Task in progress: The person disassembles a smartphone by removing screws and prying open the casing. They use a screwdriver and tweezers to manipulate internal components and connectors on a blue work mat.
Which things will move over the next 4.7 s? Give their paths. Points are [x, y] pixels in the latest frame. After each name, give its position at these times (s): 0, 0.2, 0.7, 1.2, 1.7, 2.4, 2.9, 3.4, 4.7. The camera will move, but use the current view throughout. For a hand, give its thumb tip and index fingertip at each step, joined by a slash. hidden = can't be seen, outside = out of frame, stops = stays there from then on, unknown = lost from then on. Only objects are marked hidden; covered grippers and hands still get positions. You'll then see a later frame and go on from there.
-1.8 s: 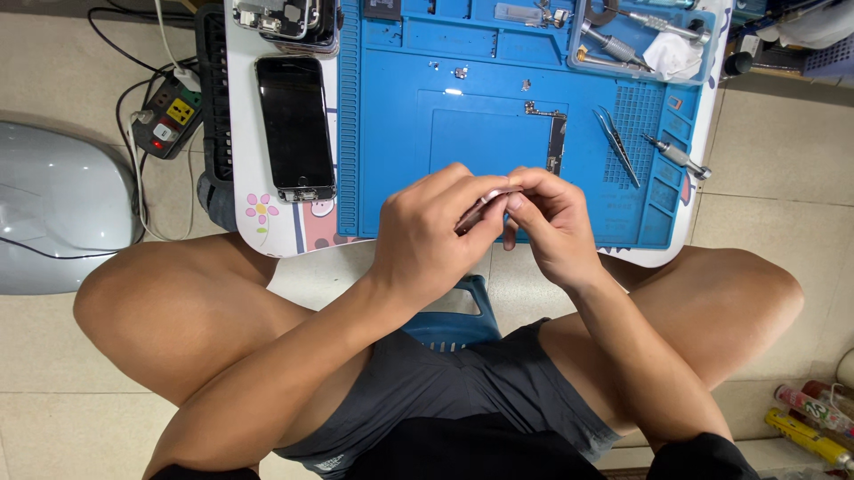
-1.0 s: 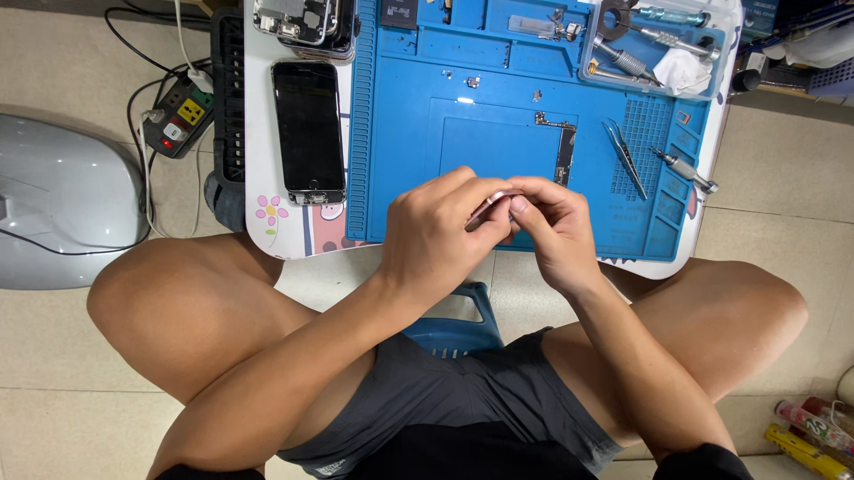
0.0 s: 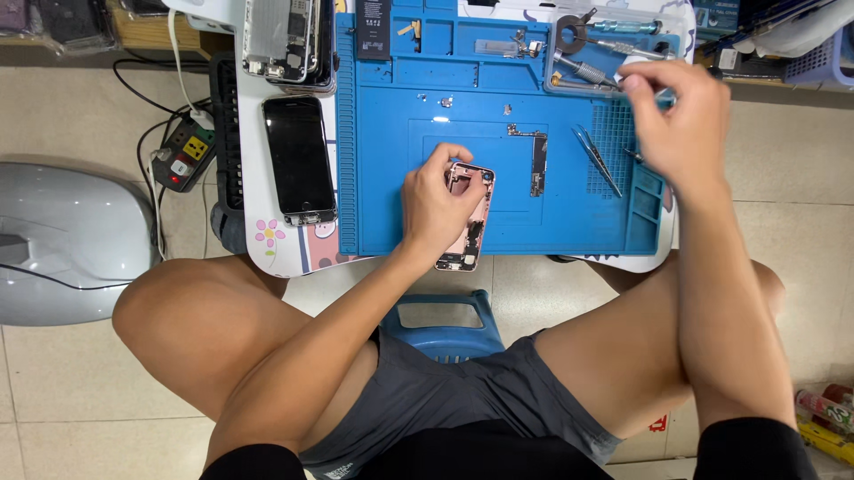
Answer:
silver precision screwdriver: [617, 47] [616, 49] [631, 49] [551, 147] [529, 145] [524, 149] [522, 149] [519, 140] [509, 145]
left hand: [474, 175]/[469, 165] [477, 171]/[473, 162] [476, 170]/[467, 160] [479, 171]/[471, 161] [473, 177]/[469, 167] [473, 177]/[469, 168] [476, 172]/[474, 164] [475, 172]/[473, 163] [467, 207]/[473, 183]
right hand: [633, 78]/[618, 72] [652, 64]/[645, 52] [656, 57]/[658, 46] [567, 138]/[567, 140] [506, 146]/[502, 150] [499, 151]/[499, 156] [498, 155]/[497, 156] [497, 153]/[500, 131] [514, 136]/[515, 122]

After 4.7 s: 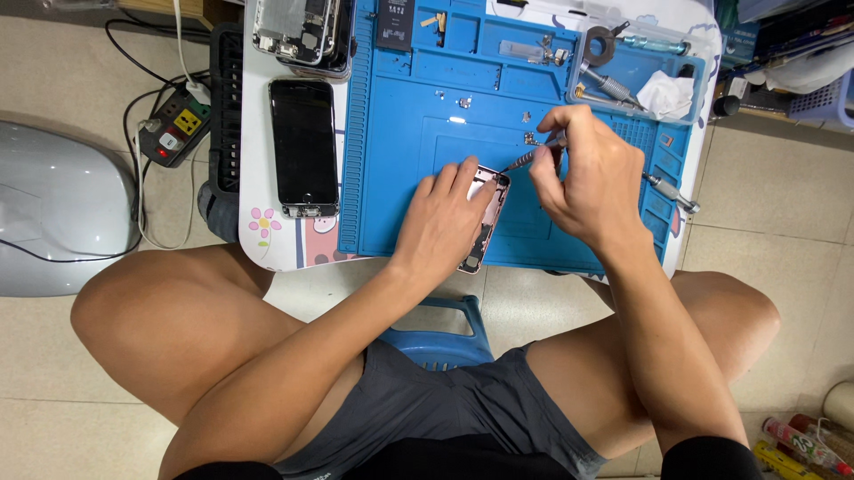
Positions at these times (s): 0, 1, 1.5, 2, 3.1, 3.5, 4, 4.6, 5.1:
left hand: [480, 212]/[490, 188] [478, 212]/[491, 184] [479, 215]/[491, 186] [478, 215]/[491, 186] [473, 215]/[491, 180] [474, 213]/[493, 178] [473, 210]/[493, 179] [474, 213]/[492, 177] [500, 237]/[459, 167]
right hand: [543, 144]/[546, 130] [535, 148]/[540, 139] [527, 164]/[532, 156] [526, 164]/[531, 158] [531, 150]/[532, 139] [529, 148]/[532, 141] [531, 160]/[532, 149] [526, 163]/[539, 158] [524, 166]/[539, 163]

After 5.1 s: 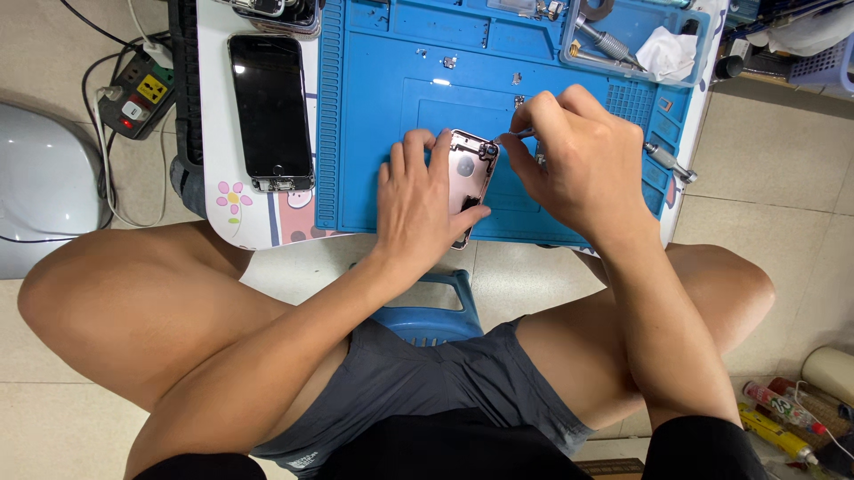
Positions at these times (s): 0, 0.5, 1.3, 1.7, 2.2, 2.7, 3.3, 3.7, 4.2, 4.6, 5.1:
rose-gold phone housing: [462, 187] [464, 169] [462, 170] [461, 175] [461, 179] [460, 178] [461, 181] [464, 180] [465, 177] stops
silver precision screwdriver: [527, 133] [557, 148] [592, 139] [608, 126] [612, 128] [623, 121] [632, 119] [630, 116] [619, 117] [607, 124] [603, 104]
left hand: [489, 210]/[445, 135] [473, 209]/[464, 121] [484, 175]/[473, 107] [492, 150]/[488, 146] [473, 134]/[479, 156] [477, 131]/[481, 154] [472, 128]/[480, 141] [489, 139]/[493, 139] [496, 142]/[493, 141] [496, 137]/[491, 141] [496, 135]/[485, 145]
right hand: [514, 132]/[530, 128] [541, 141]/[545, 130] [601, 131]/[618, 131] [624, 119]/[640, 122] [624, 121]/[644, 127] [638, 114]/[659, 119] [646, 111]/[666, 117] [642, 109]/[664, 115] [630, 110]/[652, 114] [614, 113]/[643, 107] [612, 108]/[613, 105]

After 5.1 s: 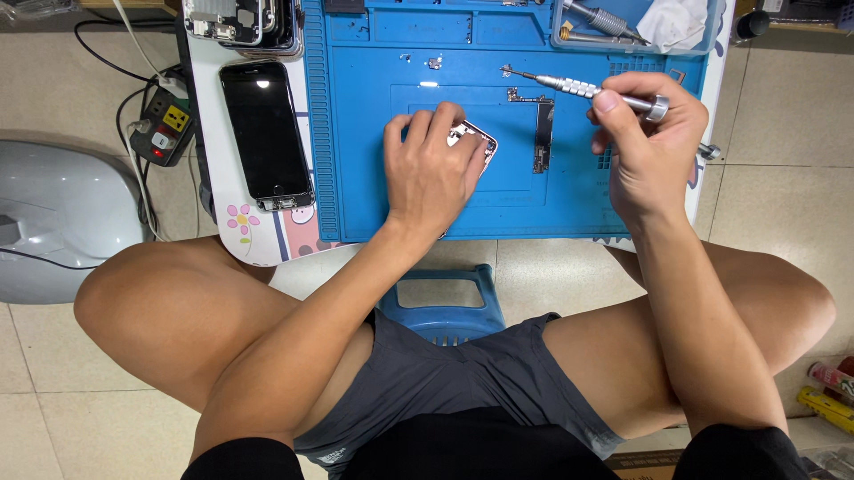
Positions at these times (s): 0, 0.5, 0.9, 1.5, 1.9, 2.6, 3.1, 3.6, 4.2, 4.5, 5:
silver precision screwdriver: [590, 91] [585, 107] [552, 113] [543, 104] [529, 99] stops
right hand: [598, 95]/[601, 91] [602, 95]/[608, 97] [562, 93]/[557, 104] [554, 76]/[543, 98] [531, 66]/[527, 83] [525, 64]/[523, 81] [529, 63]/[525, 82] [525, 62]/[522, 79] [535, 60]/[531, 81] stops

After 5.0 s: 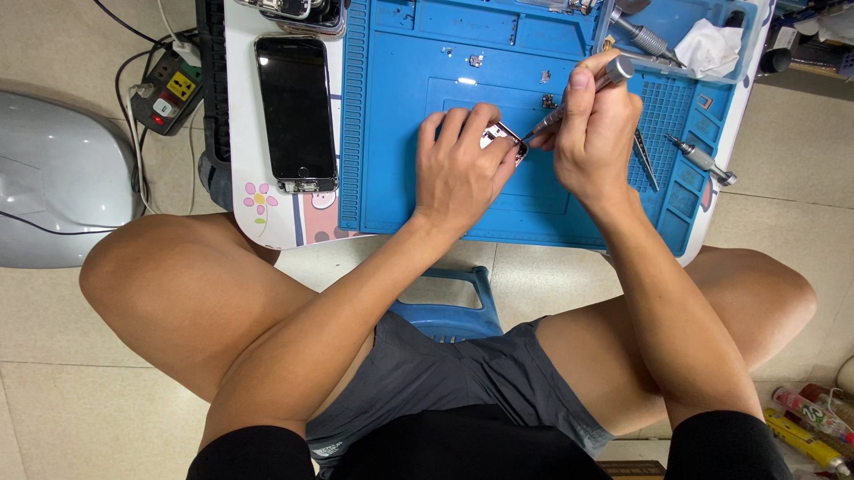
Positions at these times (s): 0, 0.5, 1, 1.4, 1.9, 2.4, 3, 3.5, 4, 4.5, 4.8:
silver precision screwdriver: [576, 103] [670, 69] [676, 103] [617, 128] [590, 137] [583, 138] [578, 140] [576, 142] [580, 138] stops
right hand: [584, 70]/[575, 90] [719, 55]/[661, 59] [663, 92]/[652, 89] [589, 121]/[600, 121] [544, 134]/[558, 131] [538, 137]/[550, 134] stops

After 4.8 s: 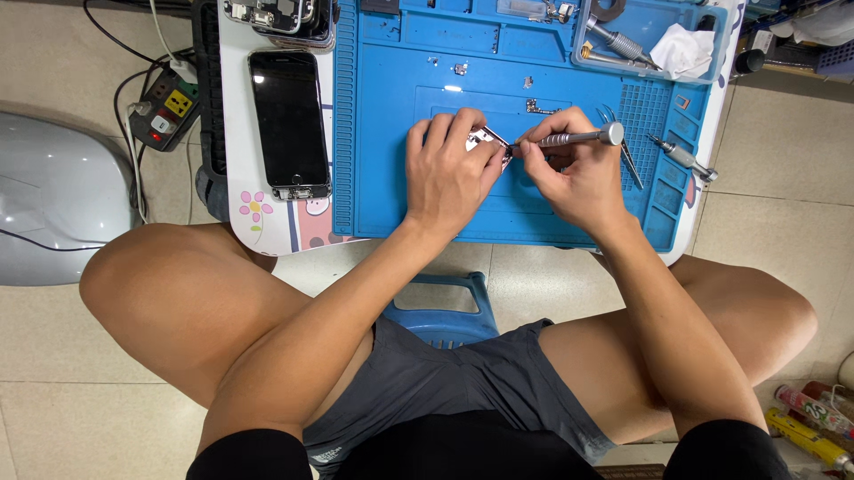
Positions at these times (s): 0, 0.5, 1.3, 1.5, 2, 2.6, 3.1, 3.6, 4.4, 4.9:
silver precision screwdriver: [566, 139] [564, 140] [563, 139] [563, 138] [565, 136] [569, 129] [568, 131] [575, 160] [562, 171] [565, 164]

